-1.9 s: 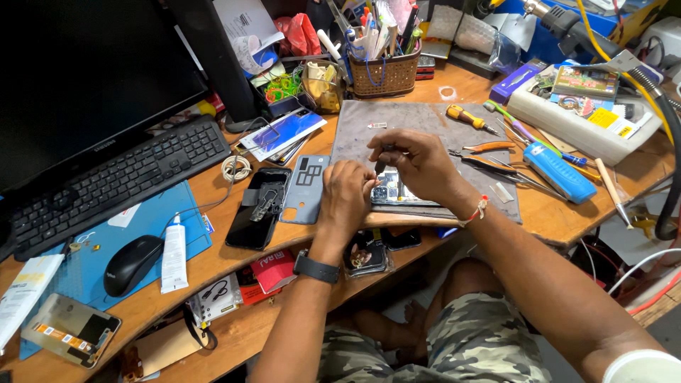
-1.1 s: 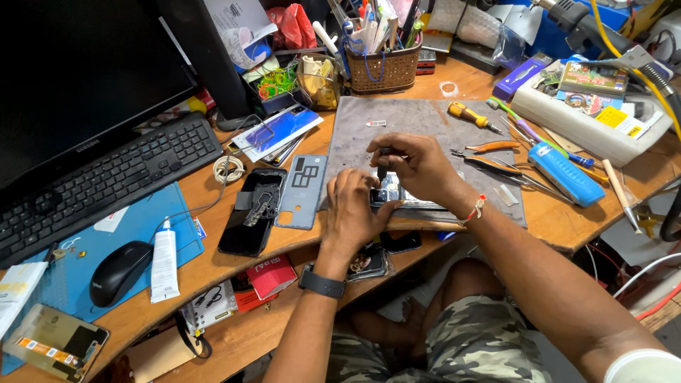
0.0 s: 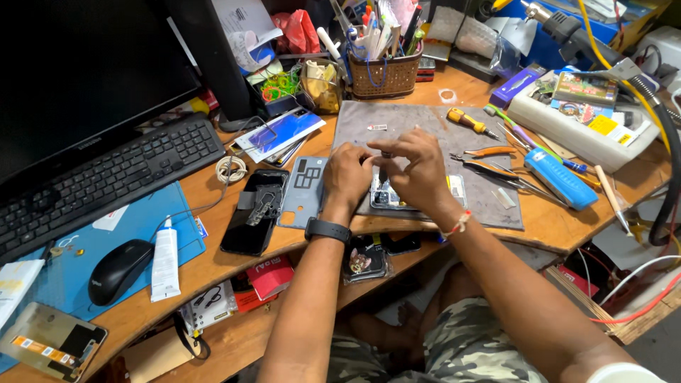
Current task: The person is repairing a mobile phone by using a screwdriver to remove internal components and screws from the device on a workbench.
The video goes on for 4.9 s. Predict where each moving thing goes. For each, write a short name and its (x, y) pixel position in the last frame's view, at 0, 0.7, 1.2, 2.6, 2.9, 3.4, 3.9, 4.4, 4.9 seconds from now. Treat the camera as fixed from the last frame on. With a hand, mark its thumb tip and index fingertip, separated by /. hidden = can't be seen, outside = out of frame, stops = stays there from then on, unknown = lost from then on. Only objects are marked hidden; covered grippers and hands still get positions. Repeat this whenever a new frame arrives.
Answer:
small black screwdriver: (383, 170) (385, 172) (385, 143) (377, 154) (376, 158) (377, 164) (378, 163) (380, 161) (374, 163)
left hand: (371, 160)/(368, 159) (366, 154)/(359, 159) (368, 169)/(362, 173) (371, 172)/(368, 174) (372, 174)/(368, 174) (388, 191)/(374, 182) (390, 193)/(373, 180) (360, 166)/(357, 158) (368, 157)/(364, 158)
right hand: (376, 163)/(369, 144) (381, 161)/(373, 143) (387, 135)/(378, 121) (384, 144)/(370, 131) (382, 148)/(364, 137) (385, 150)/(365, 141) (375, 157)/(367, 140) (374, 153)/(369, 131) (377, 150)/(364, 130)

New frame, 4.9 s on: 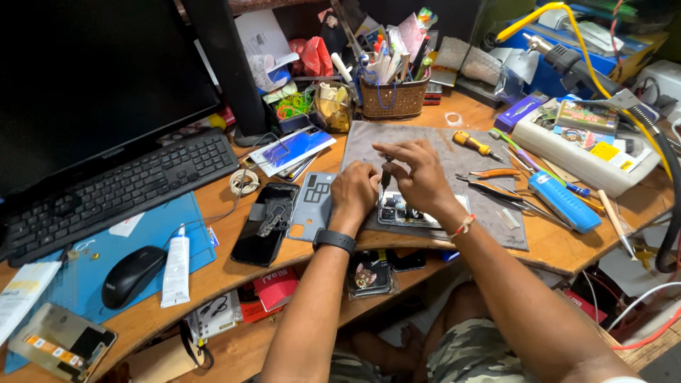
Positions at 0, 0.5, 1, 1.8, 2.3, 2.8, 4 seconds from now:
small black screwdriver: (385, 178) (388, 179) (393, 181) (390, 195) stops
left hand: (379, 173)/(375, 173) (382, 178)/(374, 179) (373, 176)/(367, 179) (378, 217)/(372, 217) (382, 219)/(376, 216) (401, 226)/(383, 217) (398, 229)/(378, 212)
right hand: (389, 165)/(376, 146) (387, 165)/(376, 145) (392, 168)/(382, 150) (395, 182)/(388, 167) (395, 187)/(386, 175) (398, 189)/(382, 181) (382, 193)/(377, 175)

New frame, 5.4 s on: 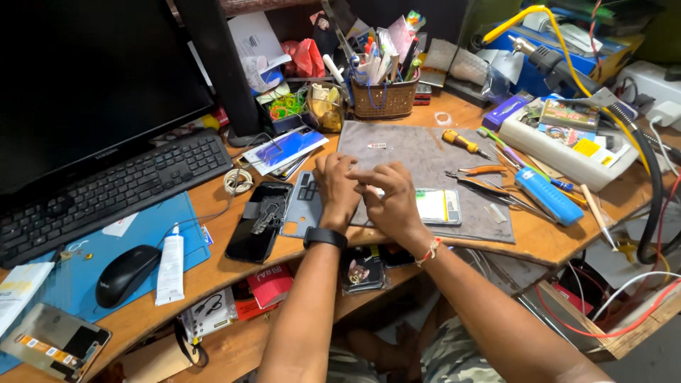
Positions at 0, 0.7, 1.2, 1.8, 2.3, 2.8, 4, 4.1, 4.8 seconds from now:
small black screwdriver: (361, 188) (379, 187) (424, 183) (404, 195) (404, 198) (401, 198) (388, 201) (389, 200) (395, 194)
left hand: (361, 173)/(357, 161) (371, 176)/(364, 175) (375, 201)/(370, 202) (384, 217)/(378, 217) (384, 219)/(381, 217) (386, 221)/(381, 218) (398, 225)/(383, 211) (398, 226)/(383, 210) (384, 212)/(380, 211)
right hand: (363, 191)/(350, 176) (378, 186)/(368, 167) (434, 179)/(436, 154) (414, 189)/(415, 165) (415, 190)/(412, 165) (412, 191)/(405, 169) (399, 193)/(386, 181) (401, 193)/(387, 180) (403, 189)/(396, 175)

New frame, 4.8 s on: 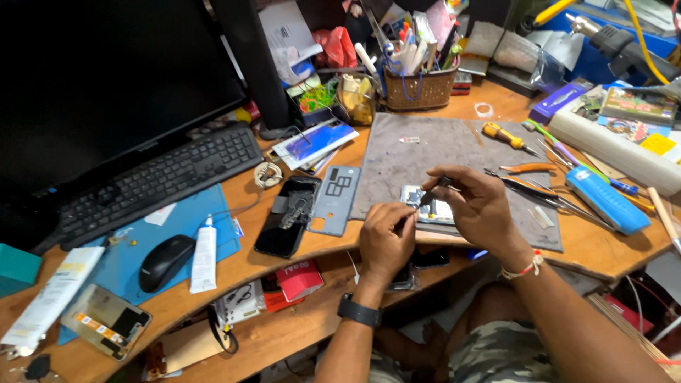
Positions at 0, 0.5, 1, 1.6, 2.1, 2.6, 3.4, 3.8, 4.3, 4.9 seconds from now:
small black screwdriver: (429, 196) (425, 204) (425, 205) (428, 201) (429, 204) (426, 201) (426, 200) (425, 203) (418, 202) (415, 207)
left hand: (417, 214)/(412, 212) (418, 219)/(413, 218) (418, 219)/(413, 218) (433, 233)/(419, 217) (434, 235)/(420, 217) (429, 231)/(403, 195) (429, 230)/(405, 196) (430, 231)/(406, 197) (428, 227)/(412, 202) (425, 227)/(408, 205)
right hand: (438, 191)/(432, 175) (442, 199)/(424, 182) (435, 198)/(423, 184) (440, 197)/(424, 182) (436, 198)/(423, 184) (425, 197)/(419, 175) (419, 190)/(417, 168) (421, 191)/(415, 171) (415, 191)/(406, 171) (415, 192)/(401, 172)

